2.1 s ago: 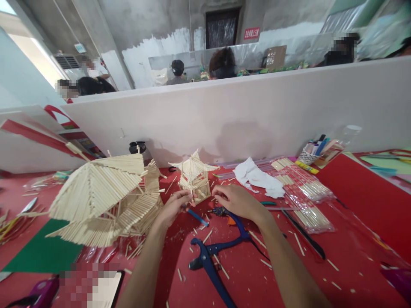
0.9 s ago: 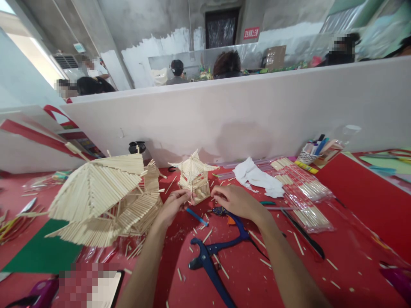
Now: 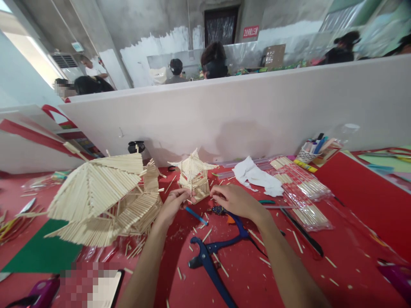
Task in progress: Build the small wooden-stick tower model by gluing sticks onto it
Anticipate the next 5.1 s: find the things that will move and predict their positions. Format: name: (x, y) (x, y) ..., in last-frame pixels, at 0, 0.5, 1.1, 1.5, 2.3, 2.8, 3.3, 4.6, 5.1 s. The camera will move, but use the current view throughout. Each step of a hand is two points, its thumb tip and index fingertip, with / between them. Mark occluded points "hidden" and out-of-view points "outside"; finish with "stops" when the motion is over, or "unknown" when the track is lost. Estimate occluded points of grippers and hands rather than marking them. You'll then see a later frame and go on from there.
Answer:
blue pipe cutter: (205, 253) (205, 253) (205, 253) (205, 253) (205, 253) (205, 253) (205, 253) (206, 257) (213, 233)
short wooden stick: (191, 190) (191, 190) (191, 191) (191, 191) (190, 191) (190, 192) (190, 193) (188, 199) (184, 198)
left hand: (192, 192)/(194, 197) (192, 192)/(193, 197) (192, 192)/(194, 197) (191, 193)/(195, 197) (191, 193)/(196, 196) (189, 199)/(192, 201) (190, 199)/(192, 201) (192, 203)/(187, 204) (185, 201)/(191, 194)
right hand: (217, 197)/(213, 200) (215, 193)/(208, 192) (216, 190)/(204, 180) (216, 191)/(205, 180) (215, 190)/(205, 181) (215, 191)/(205, 181) (215, 191)/(205, 181) (215, 305)/(206, 241) (217, 247)/(213, 231)

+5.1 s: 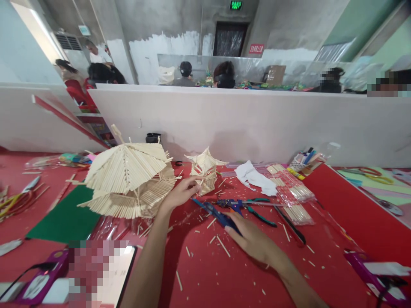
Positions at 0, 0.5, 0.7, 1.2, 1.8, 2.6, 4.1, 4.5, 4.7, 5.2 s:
blue pipe cutter: (222, 218) (229, 216) (226, 212) (221, 205) (218, 206) (218, 205) (220, 209) (220, 208) (220, 208) (217, 211)
short wooden stick: (200, 185) (208, 188) (212, 194) (210, 192) (210, 195) (211, 195) hidden hidden hidden hidden
left hand: (203, 187)/(206, 183) (208, 193)/(211, 187) (211, 197)/(217, 191) (211, 195)/(217, 190) (211, 202)/(217, 193) (210, 202)/(219, 191) (217, 203)/(221, 189) (216, 204)/(220, 191) (215, 206)/(219, 192) (211, 205)/(219, 196)
right hand: (227, 227)/(222, 216) (232, 220)/(222, 211) (231, 219)/(222, 208) (227, 211)/(218, 201) (223, 211)/(217, 207) (222, 213)/(219, 204) (226, 212)/(218, 221) (225, 215)/(219, 218) (225, 216)/(219, 219) (222, 219)/(217, 216)

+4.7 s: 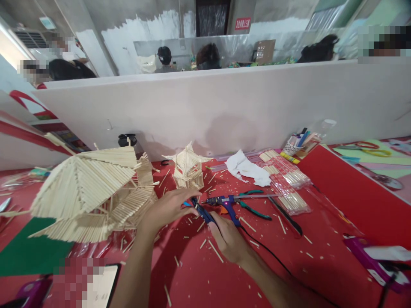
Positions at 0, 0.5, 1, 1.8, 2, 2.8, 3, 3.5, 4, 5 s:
blue pipe cutter: (204, 213) (202, 216) (202, 215) (208, 212) (206, 213) (199, 223) (198, 220) (193, 215) (204, 238) (204, 236)
left hand: (197, 213)/(202, 195) (193, 212)/(202, 200) (191, 211)/(203, 201) (194, 205)/(205, 189) (194, 205)/(203, 191) (192, 208)/(192, 213) (189, 207)/(190, 211) (183, 199)/(184, 201) (188, 198)/(185, 198) (190, 191)/(188, 198)
right hand: (210, 222)/(205, 224) (208, 225)/(203, 221) (208, 224)/(207, 224) (212, 221)/(209, 214) (211, 220)/(205, 223) (202, 230)/(204, 228) (201, 226)/(205, 226) (193, 223)/(203, 220) (205, 248)/(210, 236) (205, 195)/(211, 202)

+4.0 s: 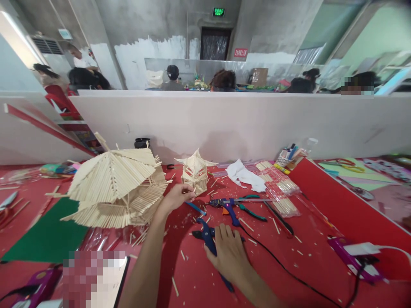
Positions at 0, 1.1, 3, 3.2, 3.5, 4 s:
blue hot glue gun: (227, 204) (227, 204) (218, 191) stops
right hand: (210, 243)/(214, 233) (212, 194)/(217, 201) (215, 193)/(218, 196) stops

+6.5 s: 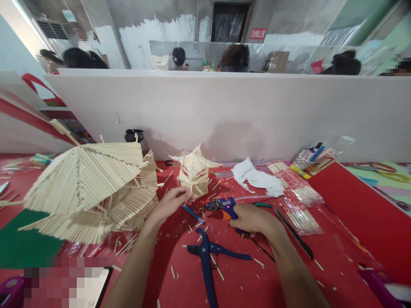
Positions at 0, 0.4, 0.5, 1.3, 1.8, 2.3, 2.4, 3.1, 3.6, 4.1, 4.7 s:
right hand: (231, 223)/(236, 222) (231, 223)/(234, 225) (228, 222)/(231, 223) (223, 219)/(229, 224) (224, 219)/(229, 222) (224, 218)/(229, 219) stops

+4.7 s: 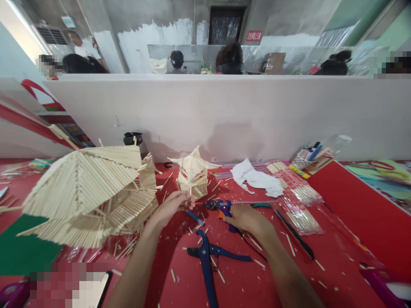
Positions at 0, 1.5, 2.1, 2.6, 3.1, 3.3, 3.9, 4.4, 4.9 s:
short wooden stick: hidden hidden hidden hidden hidden hidden (229, 190) (216, 193) (192, 198)
right hand: (225, 218)/(231, 218) (225, 218)/(231, 218) (225, 218)/(231, 218) (224, 218)/(231, 217) (226, 217)/(231, 217) (228, 215)/(233, 216) (231, 193)/(232, 196) (218, 195)/(215, 196) (202, 206)/(188, 193)

